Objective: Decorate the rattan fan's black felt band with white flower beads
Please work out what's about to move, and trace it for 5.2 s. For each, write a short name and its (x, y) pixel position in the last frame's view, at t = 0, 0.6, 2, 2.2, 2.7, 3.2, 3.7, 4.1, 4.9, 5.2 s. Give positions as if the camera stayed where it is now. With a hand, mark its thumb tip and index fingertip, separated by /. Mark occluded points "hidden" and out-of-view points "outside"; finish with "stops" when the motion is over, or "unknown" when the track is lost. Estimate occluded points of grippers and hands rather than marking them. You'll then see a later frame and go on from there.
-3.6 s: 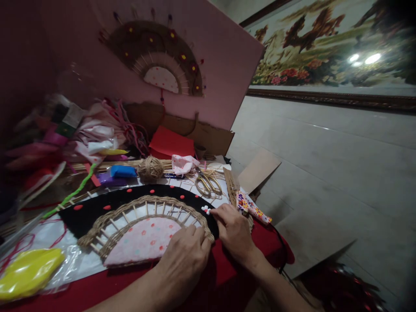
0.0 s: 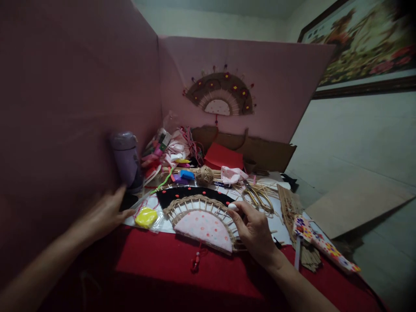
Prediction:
right hand: (232, 210)/(230, 210) (238, 207)/(236, 207) (232, 209)/(230, 206) (230, 212)/(229, 208) (230, 214)/(232, 212) (234, 207)/(236, 203) (235, 207)/(236, 205) (236, 207)/(236, 205) (240, 206)/(242, 204) (239, 205)/(241, 203)

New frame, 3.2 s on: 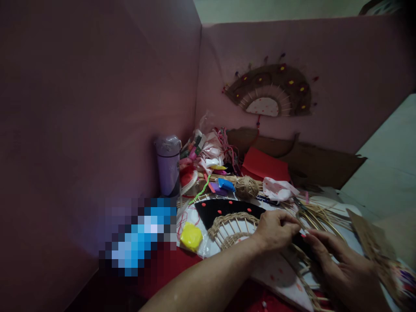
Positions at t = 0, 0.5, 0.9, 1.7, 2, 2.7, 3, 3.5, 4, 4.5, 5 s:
small white clay piece: hidden hidden hidden hidden hidden hidden hidden (375, 256) (345, 256) hidden hidden
left hand: (297, 228)/(301, 225) (292, 231)/(301, 227) (294, 232)/(301, 229) (292, 232)/(300, 228) (293, 231)/(300, 228) (292, 232)/(300, 229) (293, 232)/(300, 229) (295, 226)/(300, 226) (337, 255)/(341, 261) (329, 255)/(327, 258) (317, 250)/(319, 257)
right hand: (309, 241)/(306, 233) (311, 242)/(308, 238) (312, 242)/(309, 238) (318, 241)/(315, 236) (319, 241)/(315, 235) (322, 241)/(319, 236) (322, 239)/(319, 231) (377, 259)/(372, 257) (353, 272)/(348, 268) (365, 261)/(356, 258) (349, 254)/(347, 259)

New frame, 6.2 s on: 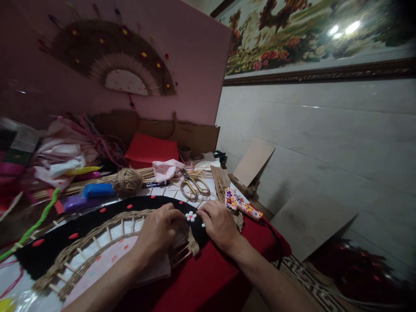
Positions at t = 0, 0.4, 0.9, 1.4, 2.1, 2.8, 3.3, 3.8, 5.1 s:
left hand: (180, 219)/(185, 221) (180, 227)/(183, 228) (178, 228)/(186, 226) (179, 227)/(188, 222) (178, 223)/(188, 214) (181, 225)/(188, 222) (180, 224)/(186, 219) (178, 223)/(187, 216) (158, 205)/(162, 205)
right hand: (200, 210)/(200, 216) (199, 211)/(200, 216) (201, 210)/(201, 215) (200, 210)/(201, 216) (203, 216)/(191, 218) (204, 214)/(192, 218) (205, 213)/(194, 216) (205, 214)/(193, 217) (189, 189)/(188, 191)

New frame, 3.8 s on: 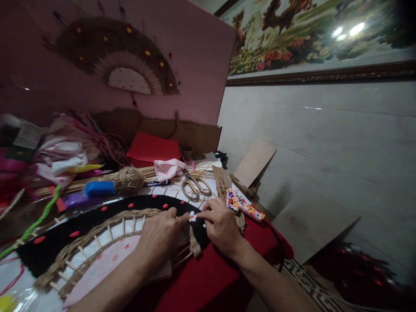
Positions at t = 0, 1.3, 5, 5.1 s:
left hand: (180, 223)/(188, 215) (160, 204)/(164, 204) (72, 209)/(78, 206) (75, 208)/(82, 203)
right hand: (207, 214)/(194, 217) (190, 188)/(189, 191) (200, 191)/(195, 187) (200, 191)/(195, 187)

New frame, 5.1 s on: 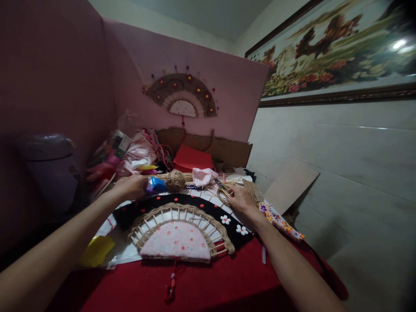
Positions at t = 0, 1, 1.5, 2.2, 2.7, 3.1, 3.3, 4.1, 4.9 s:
ball of jute twine: (175, 180) (177, 173) (182, 169) (182, 167) (185, 175) (187, 184) (187, 184) (187, 180) (175, 145)
blue clay packet: (157, 184) (157, 184) (157, 184) (157, 184) (157, 184) (163, 188) (166, 188) hidden (166, 168)
left hand: (143, 191)/(146, 189) (180, 170)/(181, 171) (187, 185)/(191, 180) (190, 181)/(190, 177) unknown

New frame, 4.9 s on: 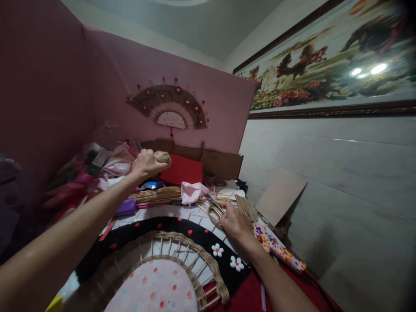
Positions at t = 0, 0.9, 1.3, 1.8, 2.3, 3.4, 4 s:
ball of jute twine: (161, 160) (153, 174) stops
small white clay piece: hidden hidden hidden hidden (206, 233) (181, 236) (189, 240)
left hand: (167, 166)/(157, 164) (185, 210)/(186, 216) (186, 214)/(183, 213) (181, 235)/(181, 229) (188, 250)/(195, 242) (183, 236)/(185, 230) (190, 242)/(187, 240)
right hand: (226, 215)/(221, 206) (228, 212)/(224, 206) (224, 203)/(221, 205) (207, 222)/(208, 224) (206, 226)/(206, 231) (200, 237)/(196, 234) (192, 248)/(189, 245)

